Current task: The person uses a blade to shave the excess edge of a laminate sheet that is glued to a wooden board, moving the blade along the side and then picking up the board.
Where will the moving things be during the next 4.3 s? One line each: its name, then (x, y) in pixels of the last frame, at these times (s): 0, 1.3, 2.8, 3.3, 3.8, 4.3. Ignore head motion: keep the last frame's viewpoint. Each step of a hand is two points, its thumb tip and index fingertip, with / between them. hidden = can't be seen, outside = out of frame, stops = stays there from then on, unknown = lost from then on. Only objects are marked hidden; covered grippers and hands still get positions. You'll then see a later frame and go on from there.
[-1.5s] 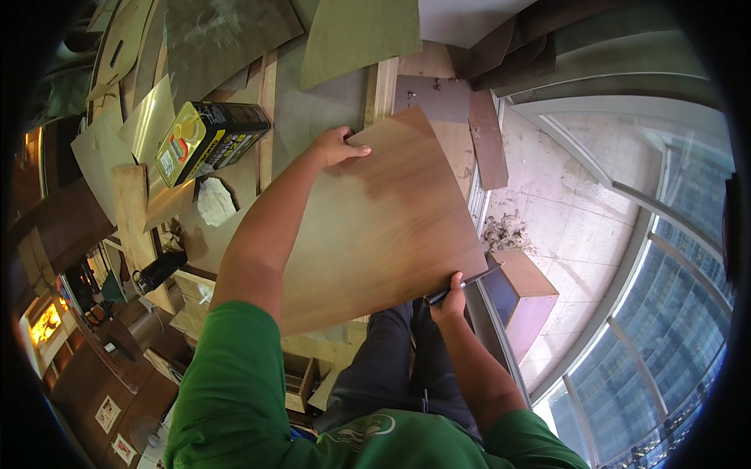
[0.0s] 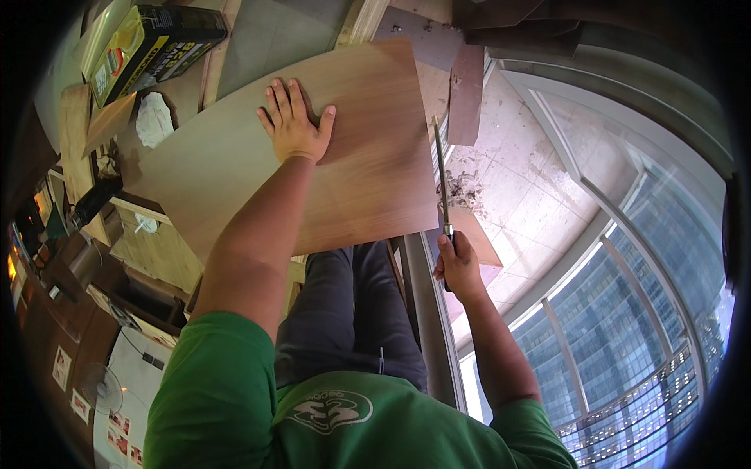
long metal blade with black handle: (445, 199) (442, 180) (440, 170) (437, 170) (443, 178) (436, 174)
right hand: (442, 234)/(440, 245) (441, 202)/(443, 217) (438, 194)/(445, 209) (430, 173)/(437, 190) (439, 198)/(440, 215) (434, 186)/(434, 205)

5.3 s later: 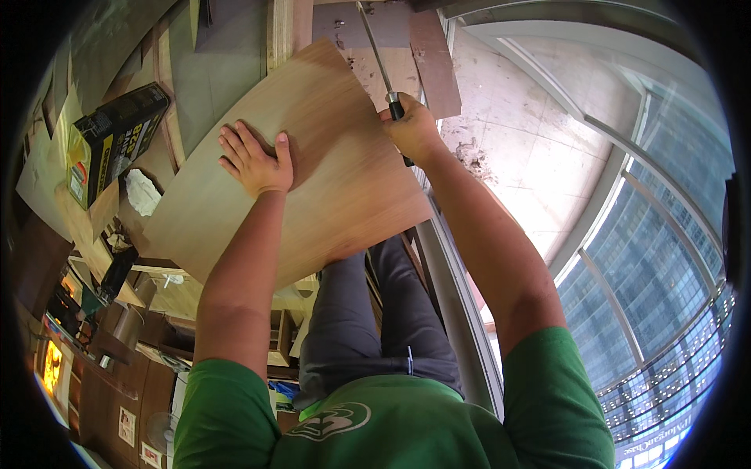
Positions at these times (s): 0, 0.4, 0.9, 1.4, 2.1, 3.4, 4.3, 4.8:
long metal blade with black handle: (387, 84) (387, 80) (388, 79) (416, 62) (398, 137) (423, 81) (409, 161) (412, 161)
right hand: (389, 121)/(388, 114) (389, 120)/(392, 108) (386, 117)/(390, 107) (408, 97)/(412, 81) (401, 155)/(410, 170) (419, 110)/(427, 119) (403, 171)/(413, 192) (399, 168)/(413, 187)

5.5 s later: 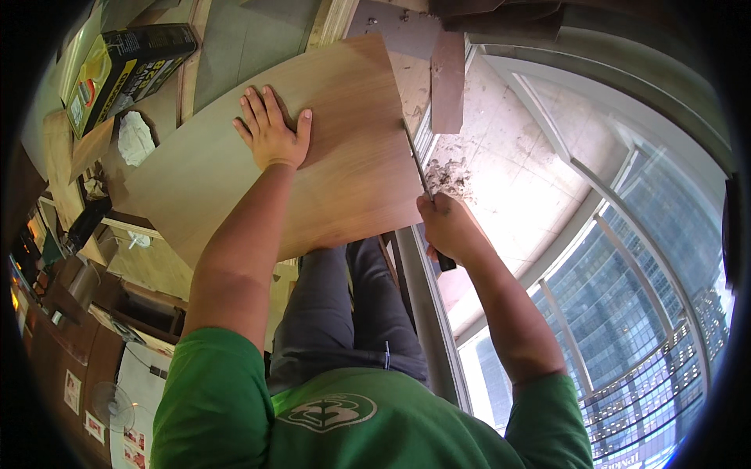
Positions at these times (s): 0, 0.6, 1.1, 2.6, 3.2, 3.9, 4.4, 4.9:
long metal blade with black handle: (425, 188) (431, 199) (430, 196) (426, 204) (431, 208) (429, 211) (425, 201) (428, 201)
right hand: (418, 194)/(423, 213) (432, 216)/(432, 233) (424, 205)/(429, 220) (417, 205)/(422, 219) (428, 220)/(432, 238) (422, 220)/(429, 236) (420, 201)/(423, 219) (423, 203)/(428, 221)

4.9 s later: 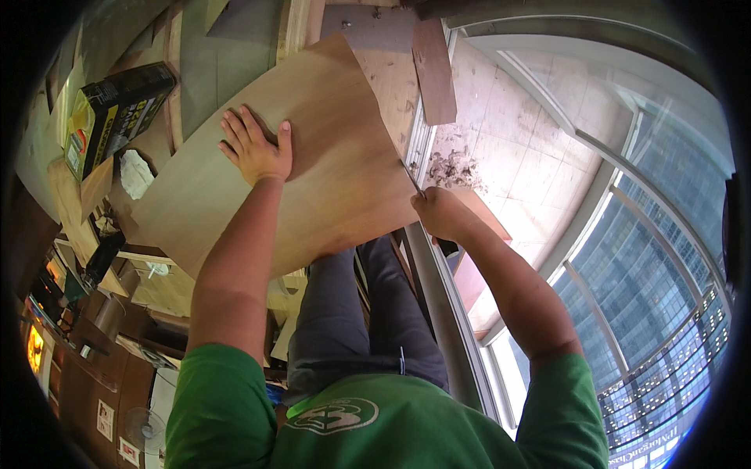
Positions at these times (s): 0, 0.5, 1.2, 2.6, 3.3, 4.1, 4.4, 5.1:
long metal blade with black handle: (421, 193) (425, 172) (430, 217) (437, 208) (428, 232) (426, 210) (429, 205) (433, 218)
right hand: (416, 197)/(425, 214) (425, 189)/(432, 205) (426, 227)/(435, 242) (433, 227)/(438, 238) (423, 255)/(429, 266) (429, 236)/(439, 250) (423, 212)/(434, 225) (433, 235)/(443, 245)

